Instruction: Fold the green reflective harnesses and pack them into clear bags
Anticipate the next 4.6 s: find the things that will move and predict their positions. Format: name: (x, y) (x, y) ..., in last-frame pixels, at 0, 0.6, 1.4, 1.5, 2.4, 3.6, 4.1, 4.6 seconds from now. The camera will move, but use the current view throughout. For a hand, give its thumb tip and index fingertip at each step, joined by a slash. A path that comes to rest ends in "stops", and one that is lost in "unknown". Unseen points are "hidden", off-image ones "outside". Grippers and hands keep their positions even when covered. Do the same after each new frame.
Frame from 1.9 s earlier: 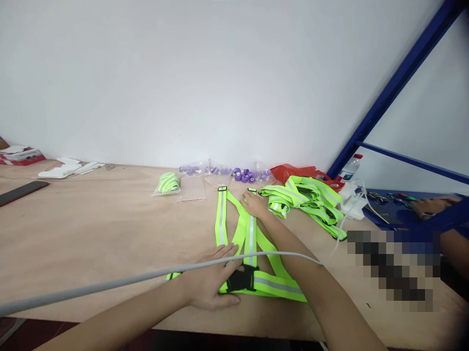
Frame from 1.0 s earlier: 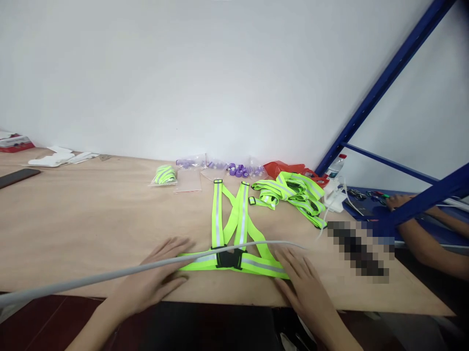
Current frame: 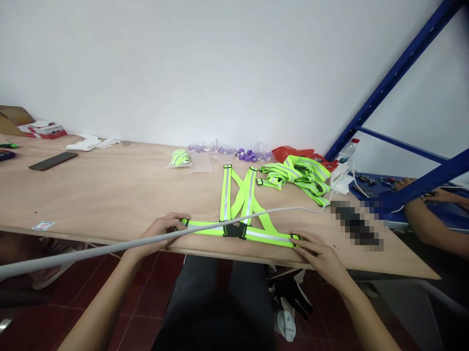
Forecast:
left hand: (184, 232)/(188, 232) (188, 232)/(190, 226) (189, 230)/(193, 223) (188, 230)/(193, 224) (193, 211)/(200, 208) (242, 179)/(238, 172) (243, 215)/(242, 203) (217, 234)/(226, 216)
right hand: (296, 248)/(288, 241) (291, 245)/(287, 238) (295, 247)/(288, 239) (293, 245)/(287, 238) (266, 228)/(260, 213) (258, 237)/(252, 217) (257, 239)/(252, 217) (261, 236)/(253, 220)

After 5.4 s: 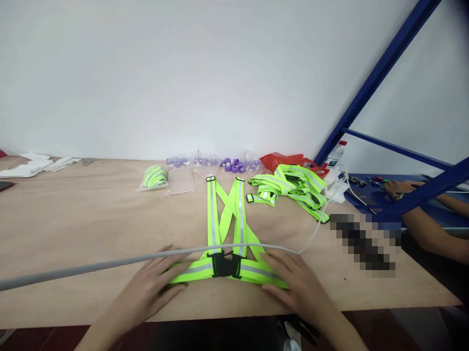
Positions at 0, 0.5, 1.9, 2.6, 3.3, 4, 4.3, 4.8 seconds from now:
neon green reflective harness: (226, 245) (226, 246) (225, 247) (227, 245) (226, 242) (227, 242) (225, 241) (233, 237)
left hand: (182, 284)/(195, 263) (155, 290)/(167, 272) (162, 295)/(166, 265) (192, 275)/(198, 253) (177, 266)/(187, 250) (178, 256)/(148, 238) (177, 242)/(163, 227) (240, 266)/(244, 266)
right hand: (266, 282)/(258, 257) (303, 294)/(294, 281) (291, 318)/(295, 285) (258, 295)/(259, 260) (262, 274)/(277, 251) (281, 277)/(274, 259) (274, 269)/(269, 250) (271, 272)/(271, 250)

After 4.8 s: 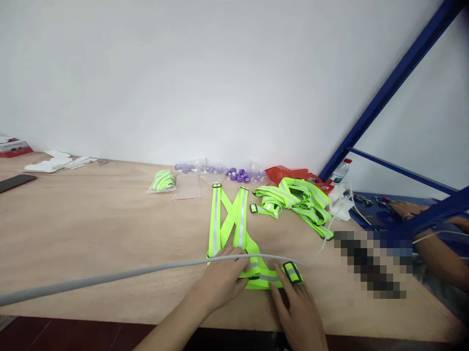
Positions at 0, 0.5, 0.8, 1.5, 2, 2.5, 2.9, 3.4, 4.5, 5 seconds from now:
left hand: (242, 276)/(246, 275) (229, 278)/(241, 275) (216, 281)/(229, 272) (239, 302)/(257, 282) (243, 302)/(248, 290) (244, 302)/(242, 290) (217, 300)/(227, 288) (207, 293)/(220, 276) (216, 288)/(222, 275) (217, 289)/(224, 274)
right hand: (273, 286)/(273, 263) (273, 285)/(274, 262) (272, 286)/(273, 264) (276, 285)/(272, 266) (248, 284)/(229, 265) (248, 276)/(231, 257) (242, 276)/(227, 263) (231, 281)/(215, 268) (247, 286)/(245, 259) (249, 286)/(248, 259)

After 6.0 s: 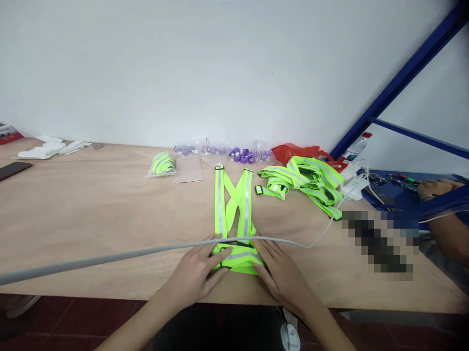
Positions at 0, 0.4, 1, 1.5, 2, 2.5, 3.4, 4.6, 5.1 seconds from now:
neon green reflective harness: (234, 229) (235, 230) (236, 229) (233, 229) (229, 228) (234, 232) (236, 232) (236, 239) (236, 253)
left hand: (222, 267)/(232, 250) (223, 268)/(234, 249) (225, 271)/(235, 253) (228, 271)/(241, 253) (227, 272)/(238, 256) (227, 271)/(240, 253) (229, 271)/(238, 255) (225, 281)/(231, 261) (221, 297)/(231, 281)
right hand: (255, 262)/(250, 239) (254, 263)/(248, 239) (246, 267)/(244, 233) (244, 234)/(239, 225) (237, 233)/(223, 233) (236, 237)/(217, 233) (263, 272)/(264, 241) (257, 280)/(246, 269) (260, 301)/(249, 291)

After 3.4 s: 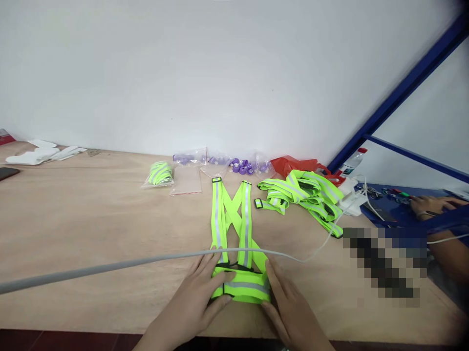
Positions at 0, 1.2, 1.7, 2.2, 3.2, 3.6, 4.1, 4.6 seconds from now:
neon green reflective harness: (235, 250) (235, 258) (235, 274) (236, 277) (239, 257) (238, 259) (238, 260) (238, 265)
left hand: (228, 295)/(238, 276) (223, 307)/(230, 283) (218, 325)/(229, 308) (219, 333)/(234, 305) (232, 275)/(231, 287) (229, 269)/(233, 263) (223, 281)/(233, 281) (232, 321)/(234, 281)
right hand: (264, 296)/(265, 262) (258, 306)/(246, 293) (261, 331)/(250, 320) (267, 332)/(252, 320) (262, 278)/(253, 271) (260, 271)/(254, 268) (274, 288)/(250, 279) (259, 314)/(249, 286)

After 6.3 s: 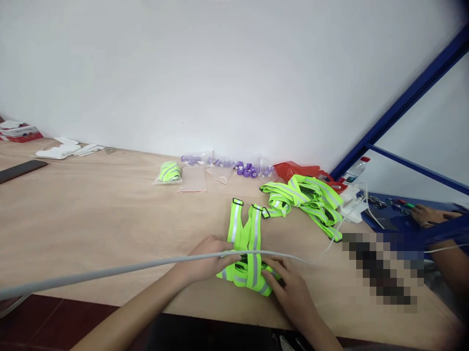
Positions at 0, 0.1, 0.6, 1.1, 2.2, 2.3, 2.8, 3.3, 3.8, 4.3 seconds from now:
neon green reflective harness: (245, 255) (245, 255) (245, 250) (241, 261) (245, 265) (243, 263) (243, 261) (244, 261) (238, 272) (238, 309)
left hand: (242, 255)/(232, 264) (243, 254)/(234, 257) (240, 247)/(234, 247) (233, 299)/(238, 271) (238, 258)/(235, 258) (237, 256)/(232, 254) (240, 255)/(238, 254) (239, 262)/(241, 240) (235, 295)/(235, 260) (211, 336)/(234, 297)
right hand: (265, 268)/(259, 259) (267, 268)/(261, 254) (253, 282)/(246, 261) (260, 295)/(245, 277) (256, 265)/(250, 256) (256, 262)/(252, 255) (255, 261)/(247, 239) (250, 267)/(247, 236) (245, 299)/(245, 263) (254, 334)/(247, 298)

